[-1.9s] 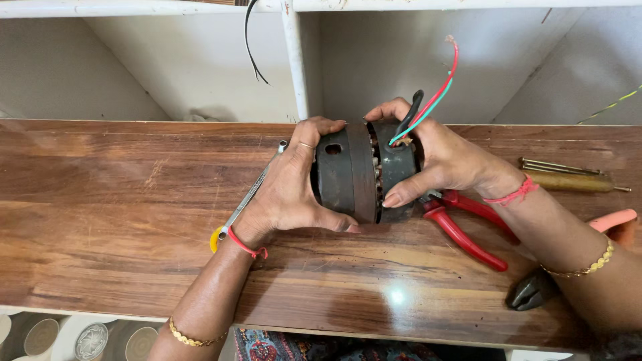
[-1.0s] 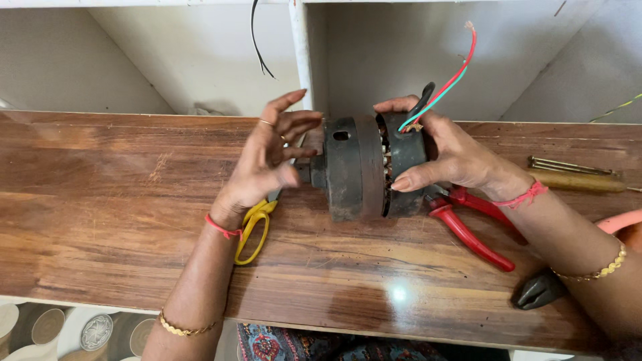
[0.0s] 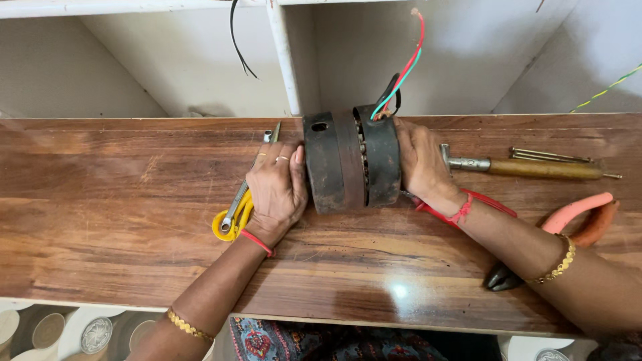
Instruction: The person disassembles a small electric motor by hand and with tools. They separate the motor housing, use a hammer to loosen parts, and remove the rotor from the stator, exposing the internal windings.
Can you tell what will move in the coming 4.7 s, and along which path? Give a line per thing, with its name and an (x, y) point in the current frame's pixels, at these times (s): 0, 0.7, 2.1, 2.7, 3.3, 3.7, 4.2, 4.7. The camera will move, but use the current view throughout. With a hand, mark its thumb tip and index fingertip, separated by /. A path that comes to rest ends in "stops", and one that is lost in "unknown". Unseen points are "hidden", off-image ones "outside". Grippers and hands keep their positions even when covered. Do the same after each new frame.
black electric motor with wires: (352, 159) (357, 156) (363, 151) (362, 153) (364, 153) (364, 154) (353, 140) (340, 147)
left hand: (298, 149)/(300, 148) (300, 134)/(300, 148) (357, 204)/(361, 93) (354, 202)/(358, 95) (354, 203)/(357, 98) (351, 204)/(360, 102) (340, 182)/(351, 90) (326, 190)/(343, 96)
right hand: (401, 117)/(396, 138) (407, 125)/(412, 135) (404, 123)/(406, 144) (406, 118)/(407, 139) (391, 164)/(372, 86) (382, 181)/(372, 100) (378, 179)/(375, 81) (362, 188)/(361, 95)

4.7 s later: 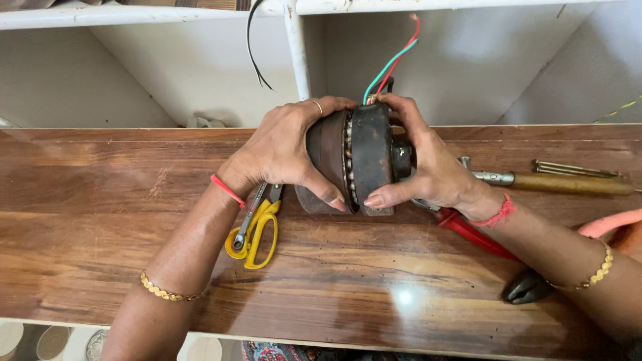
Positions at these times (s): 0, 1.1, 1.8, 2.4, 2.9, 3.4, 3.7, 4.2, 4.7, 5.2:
black electric motor with wires: (351, 160) (359, 179) (359, 178) (362, 175) (365, 177) (364, 173) (353, 167) (375, 162) (355, 137) (359, 135)
left hand: (337, 206)/(353, 106) (347, 221)/(368, 121) (350, 222)/(368, 123) (350, 221)/(369, 120) (353, 224)/(371, 121) (349, 214)/(368, 119) (336, 196)/(363, 114) (361, 238)/(393, 102) (353, 195)/(326, 81) (358, 191)/(323, 82)
right hand: (376, 205)/(373, 104) (427, 106)/(422, 87) (404, 124)/(397, 121) (386, 185)/(407, 118) (389, 222)/(413, 135) (395, 200)/(391, 111) (376, 215)/(385, 106) (387, 198)/(391, 107) (343, 147)/(354, 78) (353, 135)/(364, 75)

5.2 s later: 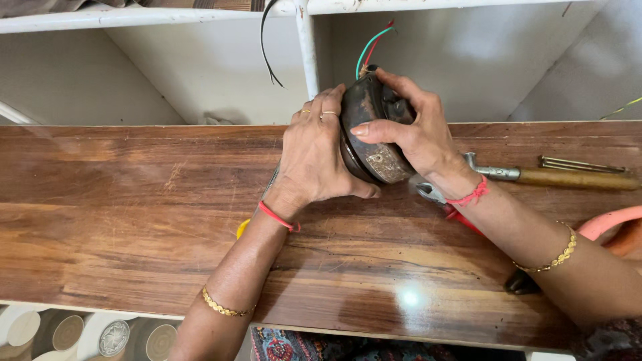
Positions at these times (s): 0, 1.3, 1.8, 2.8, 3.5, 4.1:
black electric motor with wires: (371, 134) (367, 142) (367, 142) (368, 144) (376, 159) (367, 176)
left hand: (370, 189)/(336, 84) (378, 201)/(340, 97) (377, 200)/(338, 98) (377, 200)/(339, 101) (382, 208)/(345, 103) (353, 125)/(347, 117)
right hand: (366, 135)/(375, 77) (357, 178)/(382, 83) (355, 163)/(380, 81) (354, 162)/(381, 87) (388, 191)/(398, 117) (387, 207)/(413, 124)

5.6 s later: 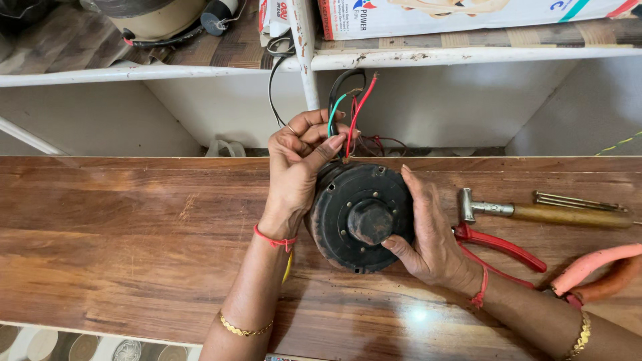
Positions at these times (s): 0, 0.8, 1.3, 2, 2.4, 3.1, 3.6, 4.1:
left hand: (340, 138)/(337, 115) (337, 137)/(345, 125) (336, 132)/(335, 133) (336, 143)/(333, 131) (328, 148)/(333, 136) (334, 179)/(343, 162) (361, 195)/(338, 164) (337, 216)/(316, 177)
right hand: (381, 241)/(406, 168) (447, 71)/(442, 70) (483, 154)/(485, 135) (340, 146)/(340, 133) (340, 149)/(341, 142) (345, 166)/(347, 156) (345, 162)/(350, 154) (358, 171)/(365, 162)

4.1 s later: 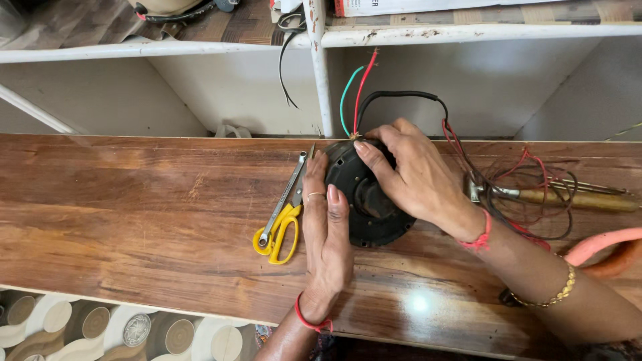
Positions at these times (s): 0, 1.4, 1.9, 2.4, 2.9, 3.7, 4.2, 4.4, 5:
black electric motor with wires: (367, 193) (395, 198) (392, 196) (394, 197) (392, 197) (391, 195) stops
small hammer with wooden handle: (548, 197) (548, 197) (548, 197) (548, 197) (548, 197) (548, 197) (548, 197) (554, 197) (629, 229)
left hand: (340, 190)/(320, 155) (404, 256)/(375, 142) (393, 244)/(374, 147) (397, 243)/(372, 149) (418, 227)/(371, 157) (418, 215)/(361, 150) stops
right hand: (362, 148)/(368, 140) (424, 245)/(404, 134) (418, 236)/(391, 140) (420, 233)/(398, 142) (445, 246)/(456, 179) (577, 255)/(574, 235) (571, 212)/(561, 193) (566, 213)/(553, 180) (628, 232)/(618, 163)

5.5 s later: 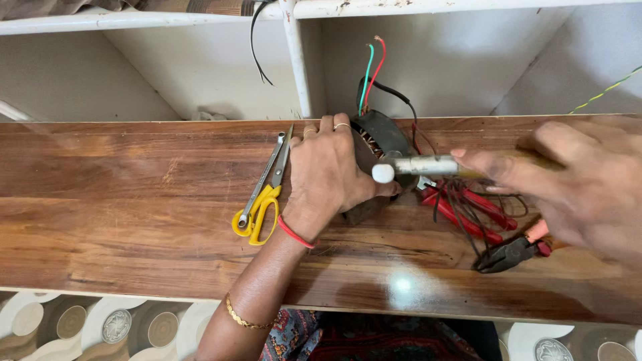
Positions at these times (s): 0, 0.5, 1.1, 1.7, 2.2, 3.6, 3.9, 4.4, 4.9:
black electric motor with wires: (367, 165) (366, 164) (364, 166) (364, 162) (365, 165) (350, 156) (366, 166) (365, 167) (371, 171)
small hammer with wooden handle: (492, 165) (462, 189) (458, 182) (467, 164) (469, 178) (529, 136) (475, 173) (466, 191) (465, 190)
left hand: (391, 187)/(339, 129) (375, 174)/(334, 134) (380, 184)/(339, 121) (386, 183)/(341, 118) (386, 181)/(339, 118) (363, 205)/(325, 136) (377, 209)/(385, 171) (375, 205)/(386, 176) (379, 206)/(394, 180)
right hand: (509, 208)/(463, 158) (491, 212)/(412, 183) (494, 222)/(418, 182) (515, 217)/(435, 177) (529, 227)/(444, 177) (552, 148)/(497, 113) (489, 188)/(431, 166) (471, 211)/(435, 181) (469, 209)/(442, 177)

